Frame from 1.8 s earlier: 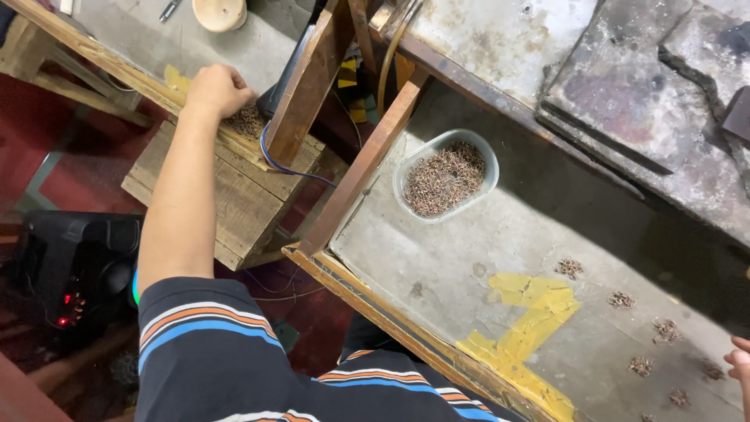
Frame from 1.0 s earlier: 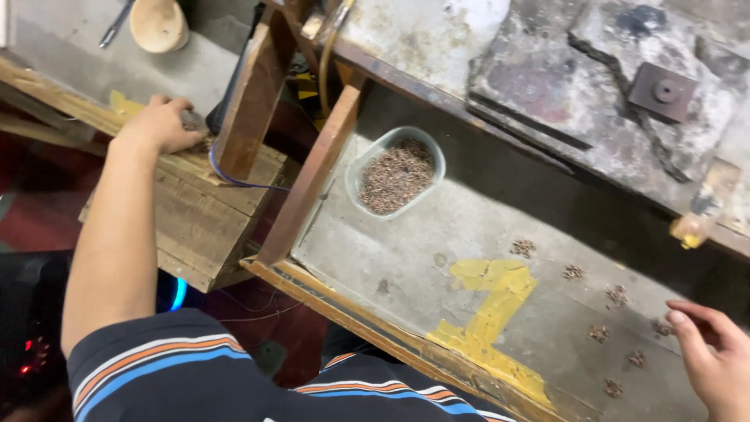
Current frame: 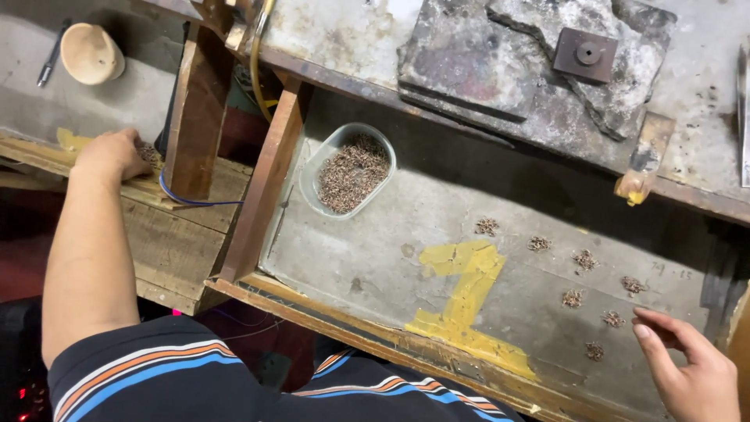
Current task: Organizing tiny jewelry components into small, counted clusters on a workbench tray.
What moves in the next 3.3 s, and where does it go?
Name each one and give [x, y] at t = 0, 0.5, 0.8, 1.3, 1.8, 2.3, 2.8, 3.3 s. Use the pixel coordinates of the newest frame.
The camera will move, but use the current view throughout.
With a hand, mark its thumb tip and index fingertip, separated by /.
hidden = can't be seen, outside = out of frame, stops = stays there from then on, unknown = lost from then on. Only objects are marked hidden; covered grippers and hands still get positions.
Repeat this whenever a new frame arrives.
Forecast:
heap of copper jewelry pieces: [148, 154] hidden hidden hidden hidden [130, 167] stops
left hand: [146, 171]/[135, 147] [157, 151]/[152, 141] [134, 151]/[145, 154] [157, 175]/[120, 136] [139, 143]/[103, 103] [326, 248]/[318, 256] [355, 177]/[361, 153] [347, 176]/[341, 156]
right hand: [640, 328]/[639, 315] [635, 314]/[636, 300] [632, 313]/[632, 299] [631, 315]/[631, 306] [612, 317]/[609, 301] [514, 378]/[516, 373] [511, 379]/[514, 375] [526, 352]/[527, 333]

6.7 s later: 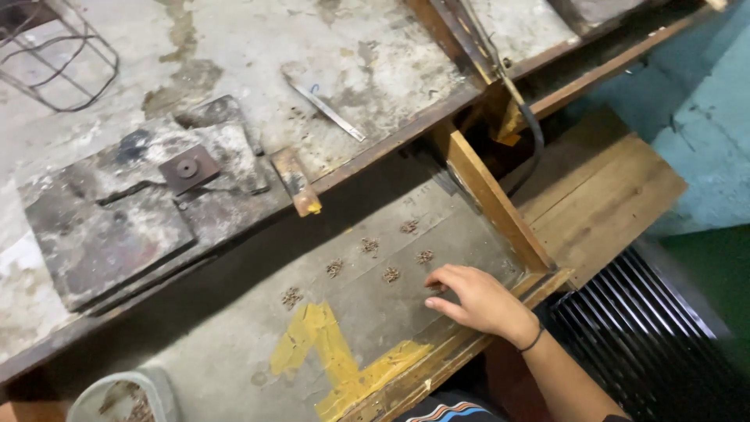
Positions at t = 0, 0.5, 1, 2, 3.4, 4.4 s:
small bunch of copper jewelry pieces: hidden hidden hidden outside [224, 375] hidden
right hand: [430, 304]/[428, 286] [431, 306]/[433, 290] [431, 308]/[432, 291] [416, 309]/[413, 289] [402, 332]/[398, 309] [253, 351]/[256, 346]

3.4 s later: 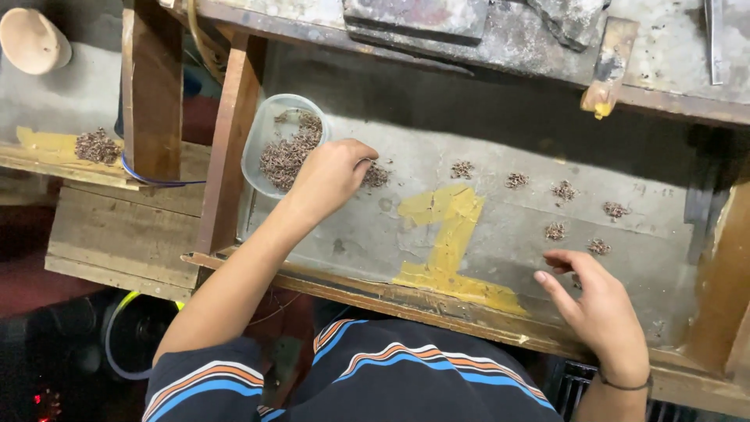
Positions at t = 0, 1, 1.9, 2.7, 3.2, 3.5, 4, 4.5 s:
left hand: [364, 162]/[374, 156] [395, 176]/[402, 158] [311, 67]/[318, 62] [307, 65]/[312, 60] [311, 67]/[315, 60] [312, 69]/[316, 62] [315, 73]/[320, 67] [317, 74]/[321, 70]
right hand: [539, 278]/[547, 258] [402, 178]/[405, 176] [411, 178]/[401, 177] [430, 198]/[426, 203] [518, 221]/[513, 218] [486, 201]/[483, 199] [399, 174]/[395, 172] [417, 157]/[417, 153]

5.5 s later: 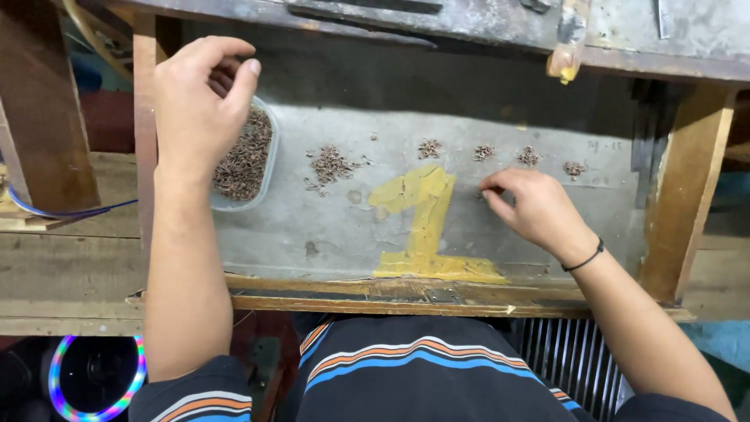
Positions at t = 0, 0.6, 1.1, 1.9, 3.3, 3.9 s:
small yellow box: hidden hidden hidden hidden [284, 70] [266, 55]
left hand: [250, 64]/[256, 56] [241, 76]/[240, 57] outside unknown
right hand: [488, 195]/[484, 190] [494, 204]/[485, 200] [513, 201]/[505, 195] [514, 208]/[511, 203] [504, 236]/[497, 229] [501, 238]/[496, 230]

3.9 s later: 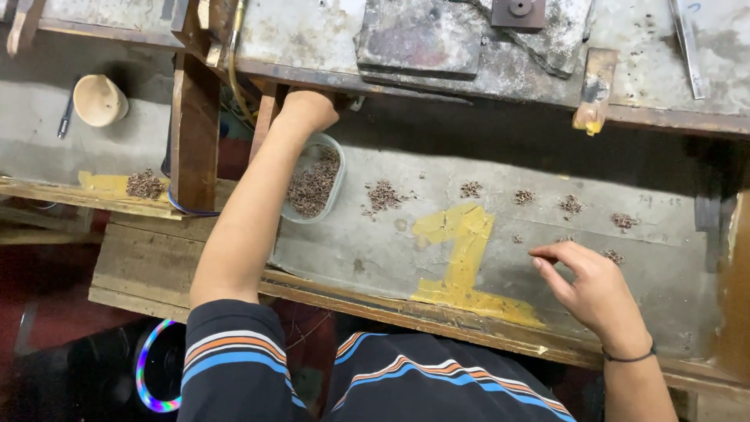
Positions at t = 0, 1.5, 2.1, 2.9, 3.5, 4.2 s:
left hand: [332, 113]/[323, 126] [364, 184]/[373, 149] [374, 152]/[378, 138] [369, 150]/[375, 138] [368, 149]/[374, 137] [364, 147]/[369, 137]
right hand: [538, 263]/[534, 256] [519, 238]/[520, 232] [420, 178]/[420, 177] [428, 168]/[424, 162] [438, 186]/[437, 184] [484, 215]/[483, 209]

